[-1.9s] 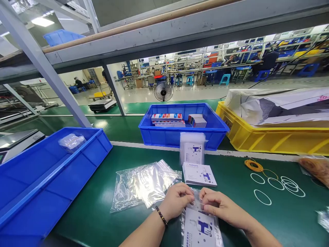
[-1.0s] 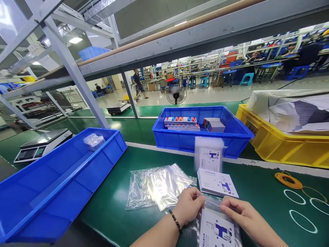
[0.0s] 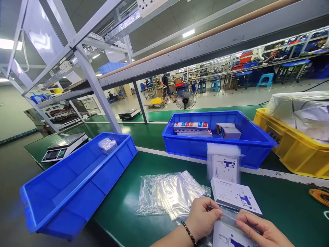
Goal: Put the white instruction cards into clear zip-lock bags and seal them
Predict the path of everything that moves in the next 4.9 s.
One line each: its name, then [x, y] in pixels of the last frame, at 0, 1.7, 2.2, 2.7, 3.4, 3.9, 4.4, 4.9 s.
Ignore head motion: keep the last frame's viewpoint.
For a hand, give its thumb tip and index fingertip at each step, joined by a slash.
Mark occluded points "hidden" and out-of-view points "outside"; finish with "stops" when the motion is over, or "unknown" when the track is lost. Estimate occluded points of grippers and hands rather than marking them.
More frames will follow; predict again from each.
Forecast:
clear zip-lock bag: [229, 232] hidden [236, 233] [237, 240] hidden hidden hidden hidden
white instruction card: [230, 237] hidden hidden outside hidden hidden hidden hidden
clear zip-lock bag: hidden hidden hidden [200, 209] outside outside outside outside

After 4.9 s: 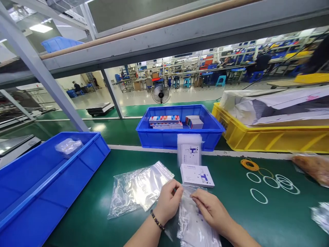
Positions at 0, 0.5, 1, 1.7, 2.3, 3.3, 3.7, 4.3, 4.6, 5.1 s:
white instruction card: [197, 174] [197, 174] [200, 172] [195, 225] [194, 228] [195, 221] [195, 221] [195, 221] [195, 221] hidden
clear zip-lock bag: hidden hidden hidden hidden hidden [153, 182] [153, 182] [157, 181] [160, 183] [190, 223]
left hand: [180, 188]/[182, 194] [183, 198]/[180, 204] [189, 213]/[187, 214] [189, 197]/[190, 203] [188, 197]/[185, 198] [166, 182]/[164, 171] [162, 186]/[165, 186] [163, 179]/[167, 183] [178, 190]/[180, 194] [183, 188]/[185, 202]
right hand: [193, 198]/[189, 203] [200, 194]/[200, 200] [212, 176]/[211, 169] [197, 199]/[200, 207] [195, 199]/[194, 198] [198, 189]/[197, 189] [197, 190]/[196, 192] [193, 193]/[194, 199] [191, 193]/[184, 197] [192, 200]/[180, 190]

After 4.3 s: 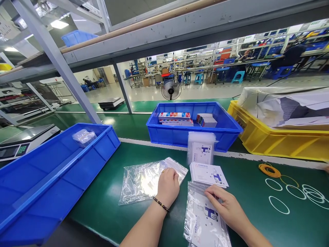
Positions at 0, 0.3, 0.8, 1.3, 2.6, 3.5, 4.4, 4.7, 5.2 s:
clear zip-lock bag: [167, 176] [171, 178] [201, 221] [203, 225] [205, 216] [206, 217] [201, 205] [202, 208] [205, 208]
white instruction card: [208, 174] [208, 174] [208, 174] [208, 174] [208, 174] [214, 198] [201, 210] [201, 214] [205, 211]
clear zip-lock bag: hidden hidden hidden hidden hidden hidden [171, 178] [171, 178] [174, 185]
left hand: [173, 175]/[177, 179] [188, 187]/[190, 192] [194, 187]/[195, 200] [201, 201]/[194, 208] [198, 203]/[197, 204] [206, 205]/[202, 207] [201, 195]/[197, 195] [200, 196]/[198, 198] [184, 182]/[182, 183]
right hand: [205, 193]/[205, 198] [203, 192]/[195, 195] [203, 200]/[190, 188] [205, 192]/[211, 208] [225, 176]/[227, 170] [223, 183]/[219, 185] [205, 193]/[209, 202] [203, 193]/[208, 203] [208, 191]/[205, 189]

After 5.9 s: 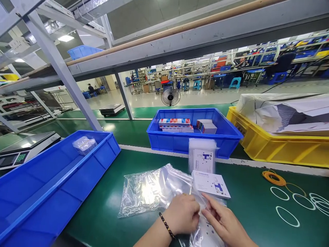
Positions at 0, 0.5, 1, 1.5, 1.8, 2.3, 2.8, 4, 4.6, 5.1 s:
clear zip-lock bag: [202, 225] [203, 230] [205, 231] [204, 231] [210, 233] [211, 233] [212, 237] [208, 237] [208, 234] [210, 232]
white instruction card: [211, 184] [211, 184] [211, 184] [211, 184] [211, 184] [211, 184] [219, 190] [207, 244] [208, 241] [211, 235]
left hand: [194, 213]/[195, 216] [202, 200]/[200, 212] [204, 208]/[199, 217] [195, 199]/[193, 209] [201, 212]/[202, 212] [203, 215]/[200, 217] [207, 220]/[207, 223] [203, 206]/[199, 207] [198, 200]/[199, 203] [177, 196]/[180, 195]
right hand: [204, 208]/[196, 196] [205, 210]/[192, 198] [205, 208]/[209, 223] [204, 213]/[200, 208] [211, 213]/[217, 227] [222, 190]/[220, 186] [232, 186]/[230, 181] [208, 210]/[211, 213] [210, 205]/[209, 212] [209, 207]/[203, 206]

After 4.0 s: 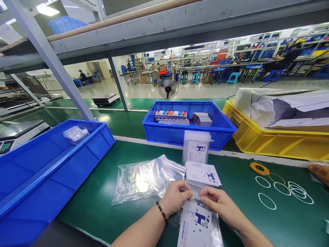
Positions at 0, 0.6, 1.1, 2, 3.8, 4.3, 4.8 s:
white instruction card: [195, 226] [196, 223] [200, 218] [200, 218] hidden hidden hidden
clear zip-lock bag: [167, 176] [167, 176] [168, 178] [168, 177] [197, 207] [202, 208] [202, 213]
left hand: [194, 193]/[190, 195] [190, 188]/[190, 191] [170, 184]/[173, 183] [169, 178]/[172, 180] [190, 187]/[182, 197] unknown
right hand: [199, 197]/[201, 199] [201, 192]/[199, 199] [199, 194]/[194, 193] [199, 193]/[195, 195] [193, 200]/[190, 194] [199, 206]/[203, 210] [216, 180]/[215, 172]

